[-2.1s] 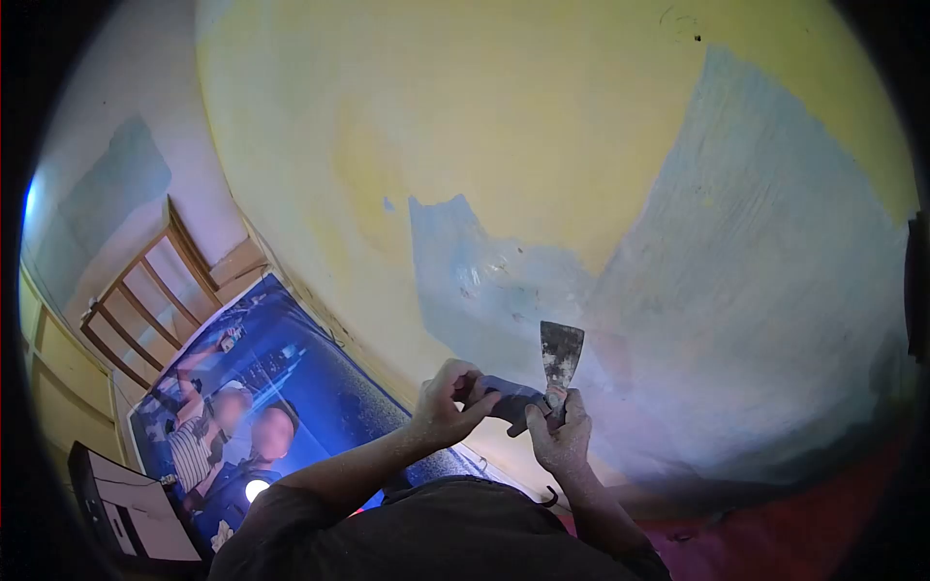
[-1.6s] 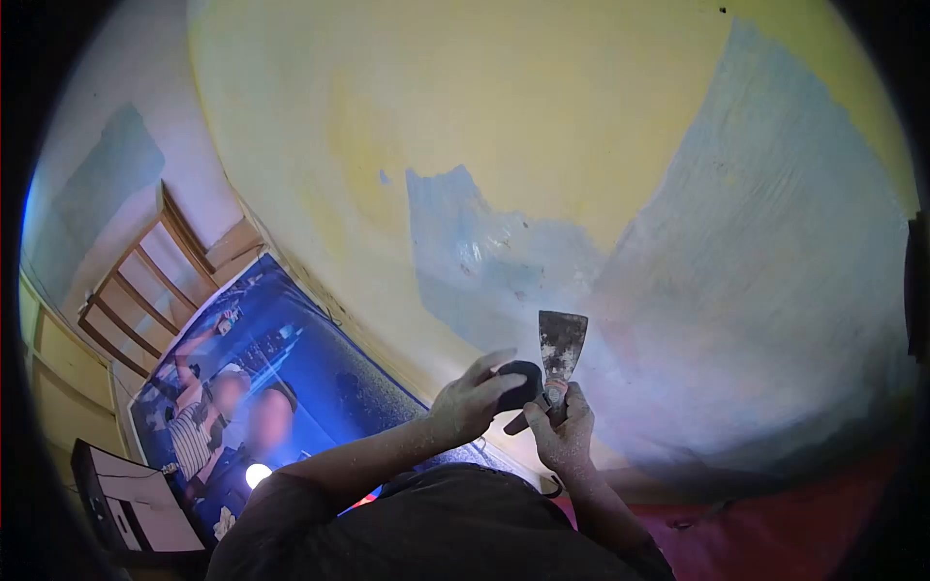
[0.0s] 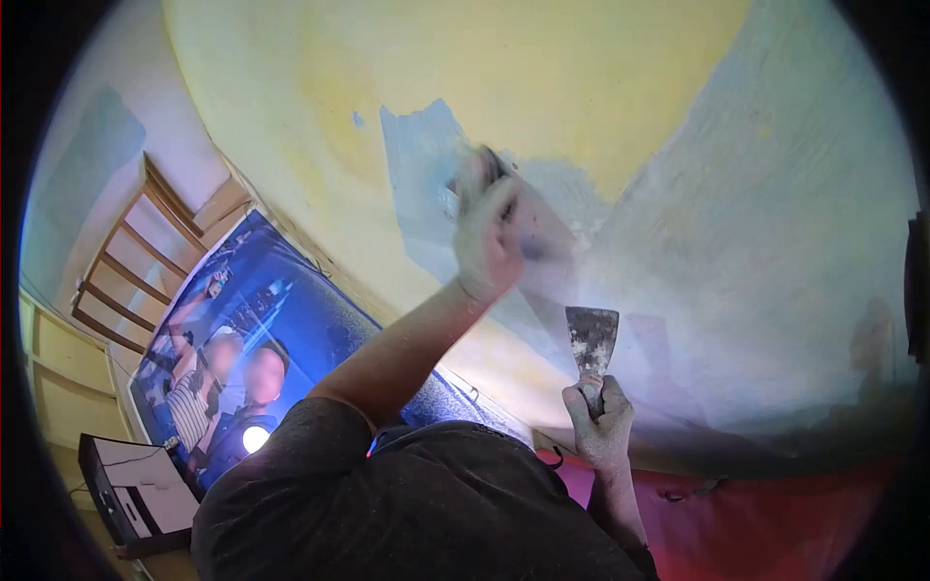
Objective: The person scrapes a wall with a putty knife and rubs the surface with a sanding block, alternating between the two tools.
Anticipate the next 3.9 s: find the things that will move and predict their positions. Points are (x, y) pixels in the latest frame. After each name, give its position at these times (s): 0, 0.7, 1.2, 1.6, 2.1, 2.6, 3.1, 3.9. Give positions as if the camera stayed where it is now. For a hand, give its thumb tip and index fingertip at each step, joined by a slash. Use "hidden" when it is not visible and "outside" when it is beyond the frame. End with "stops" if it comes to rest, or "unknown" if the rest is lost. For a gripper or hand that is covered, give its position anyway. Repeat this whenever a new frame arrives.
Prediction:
dark sanding block: (481, 177) (419, 145) (514, 216) (406, 101) (467, 265) (525, 349) hidden hidden
left hand: (520, 211)/(514, 188) (465, 164)/(441, 126) (540, 251)/(554, 232) (449, 131)/(427, 93) (472, 297)/(477, 269) (509, 350)/(546, 312) (540, 354)/(609, 306) (555, 352)/(610, 302)
right hand: (569, 391)/(577, 396) (570, 396)/(581, 395) (570, 400)/(580, 399) (577, 404)/(582, 401) (593, 415)/(601, 386) (583, 405)/(620, 373) (571, 394)/(612, 367) (571, 392)/(609, 363)

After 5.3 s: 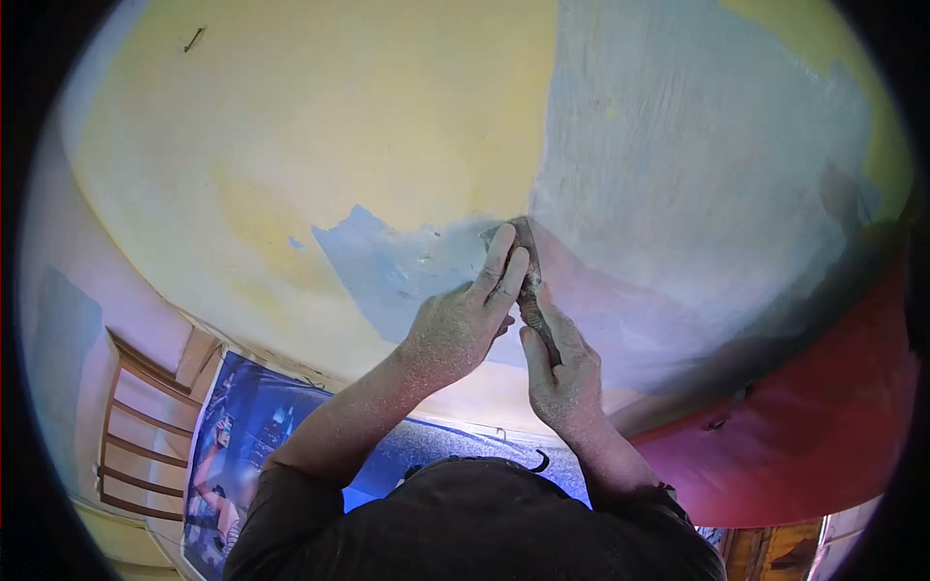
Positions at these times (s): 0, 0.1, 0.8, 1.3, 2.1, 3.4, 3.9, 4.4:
metal putty knife: (529, 292) (532, 298) (533, 296) (527, 282) (525, 266) (514, 278) (522, 287) (511, 260)
dark sanding block: (503, 324) (504, 332) (504, 327) (502, 319) (498, 302) (488, 311) (499, 319) (485, 297)
left hand: (508, 324)/(518, 254) (507, 330)/(520, 261) (508, 325)/(525, 256) (513, 312)/(518, 237) (510, 297)/(519, 223) (502, 306)/(507, 232) (510, 311)/(515, 243) (498, 292)/(500, 222)
right hand: (529, 335)/(547, 287) (531, 338)/(547, 290) (530, 335)/(547, 288) (524, 324)/(543, 274) (526, 320)/(546, 264) (519, 322)/(531, 271) (528, 327)/(541, 277) (519, 306)/(527, 258)

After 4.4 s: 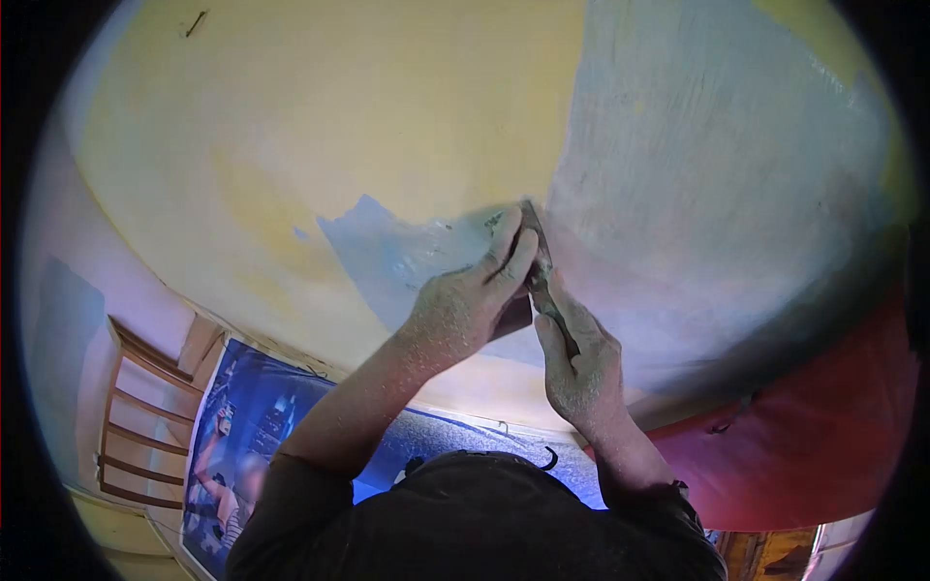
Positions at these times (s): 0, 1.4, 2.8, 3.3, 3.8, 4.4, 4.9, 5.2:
metal putty knife: (539, 276) (528, 264) (534, 268) (526, 254) (525, 234) (543, 258) (538, 239) (537, 275)
dark sanding block: (510, 314) (503, 303) (505, 304) (503, 294) (495, 274) (512, 293) (509, 276) (510, 308)
left hand: (522, 307)/(531, 234) (509, 289)/(518, 233) (511, 285)/(525, 228) (507, 275)/(517, 214) (500, 251)/(513, 186) (514, 273)/(531, 215) (511, 262)/(524, 201) (514, 286)/(528, 239)
right hand: (546, 326)/(558, 275) (536, 311)/(543, 262) (538, 308)/(549, 257) (531, 302)/(544, 249) (531, 283)/(541, 229) (546, 303)/(557, 255) (546, 288)/(554, 236) (541, 313)/(548, 274)

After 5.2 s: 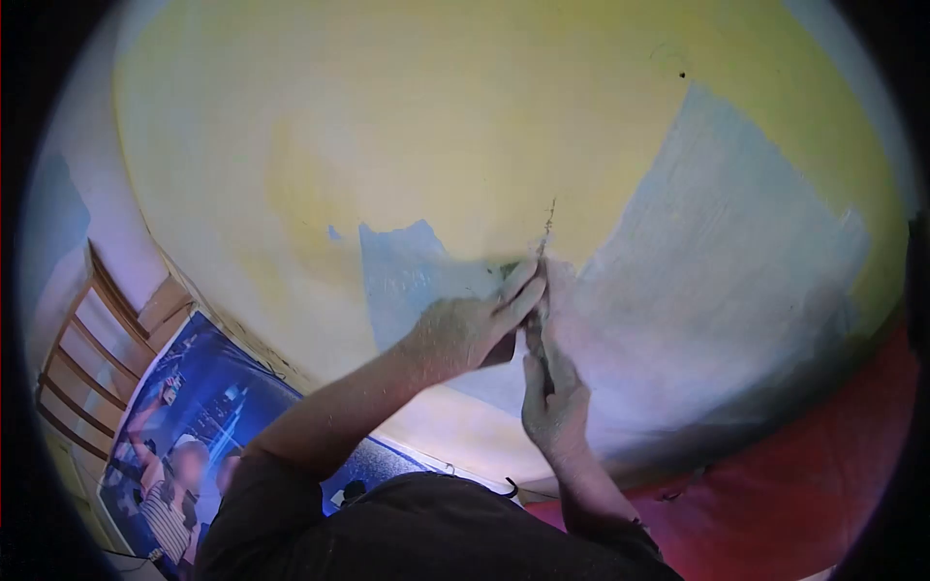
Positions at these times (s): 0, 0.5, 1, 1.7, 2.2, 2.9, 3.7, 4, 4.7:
metal putty knife: (535, 320) (509, 343) (530, 320) (512, 324) (508, 325) (490, 306) (470, 299) (472, 294) (462, 294)
dark sanding block: (498, 349) (481, 373) (480, 356) (473, 332) (475, 338) (458, 320) (437, 313) (441, 307) (432, 308)
left hand: (507, 326)/(535, 280) (494, 364)/(496, 305) (492, 355)/(487, 299) (488, 332)/(491, 267) (485, 335)/(489, 267) (476, 316)/(470, 246) (459, 309)/(452, 239) (459, 303)/(449, 229) (451, 308)/(436, 235)
right hand: (530, 361)/(547, 321) (514, 388)/(521, 348) (539, 368)/(552, 322) (529, 345)/(513, 318) (519, 340)/(507, 313) (503, 314)/(489, 291) (480, 314)/(471, 292) (483, 308)/(473, 284) (471, 302)/(460, 280)

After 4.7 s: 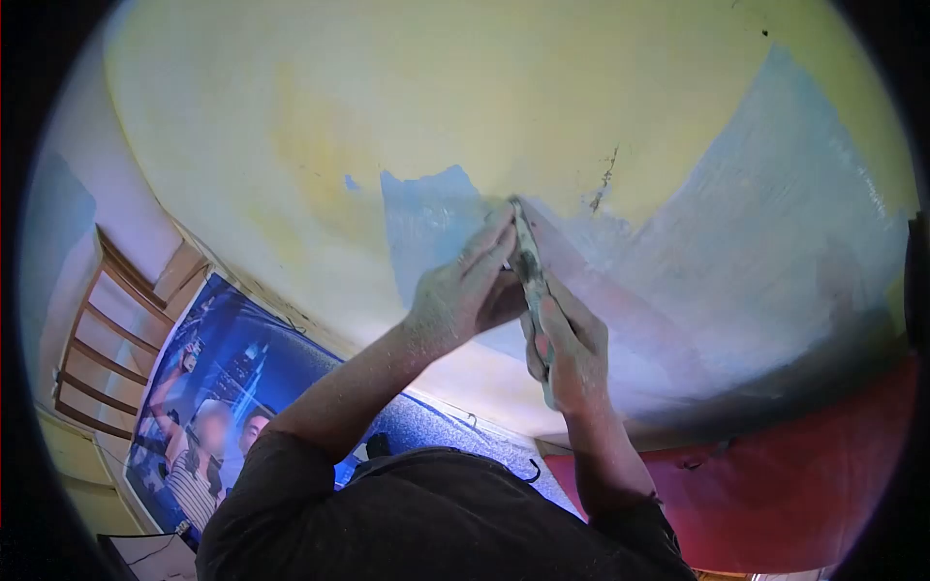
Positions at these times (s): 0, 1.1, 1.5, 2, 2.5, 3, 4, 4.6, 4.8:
metal putty knife: (533, 285) (515, 271) (512, 274) (518, 271) (518, 259) (518, 274) (502, 241) (503, 249) (509, 261)
dark sanding block: (503, 298) (487, 288) (482, 289) (486, 289) (485, 280) (487, 295) (470, 270) (473, 274) (478, 282)
left hand: (517, 294)/(511, 227) (503, 281)/(494, 222) (498, 286)/(494, 224) (502, 281)/(500, 217) (505, 268)/(496, 206) (503, 286)/(498, 222) (495, 259)/(483, 189) (489, 266)/(477, 200) (493, 272)/(486, 208)
right hand: (545, 296)/(529, 269) (525, 282)/(510, 258) (521, 290)/(507, 261) (526, 280)/(511, 253) (527, 271)/(510, 243) (529, 291)/(515, 262) (513, 252)/(492, 233) (512, 258)/(494, 236) (515, 265)/(498, 241)

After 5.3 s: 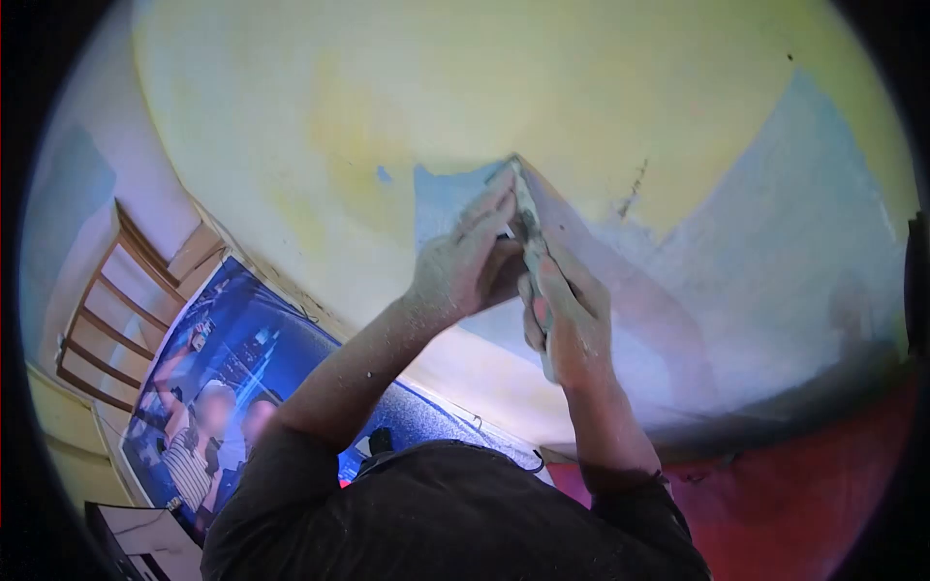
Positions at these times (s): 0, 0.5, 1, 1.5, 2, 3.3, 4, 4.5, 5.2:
metal putty knife: (533, 247) (573, 261) (574, 255) (561, 254) (606, 296) (567, 384) (592, 374) (596, 375) (617, 377)
dark sanding block: (501, 272) (539, 284) (540, 279) (526, 279) (567, 323) (448, 220) (510, 173) (501, 179) (508, 279)
left hand: (516, 257)/(514, 196) (554, 279)/(553, 206) (556, 270)/(558, 198) (540, 272)/(540, 200) (575, 312)/(591, 250) (469, 225)/(425, 193) (536, 180)/(486, 124) (521, 184)/(469, 140) (523, 295)/(530, 260)
right hand: (541, 257)/(525, 235) (587, 281)/(567, 254) (586, 270)/(566, 244) (571, 268)/(553, 244) (619, 317)/(603, 287) (566, 411)/(570, 380) (593, 409)/(603, 377) (596, 409)/(603, 378) (621, 405)/(616, 382)

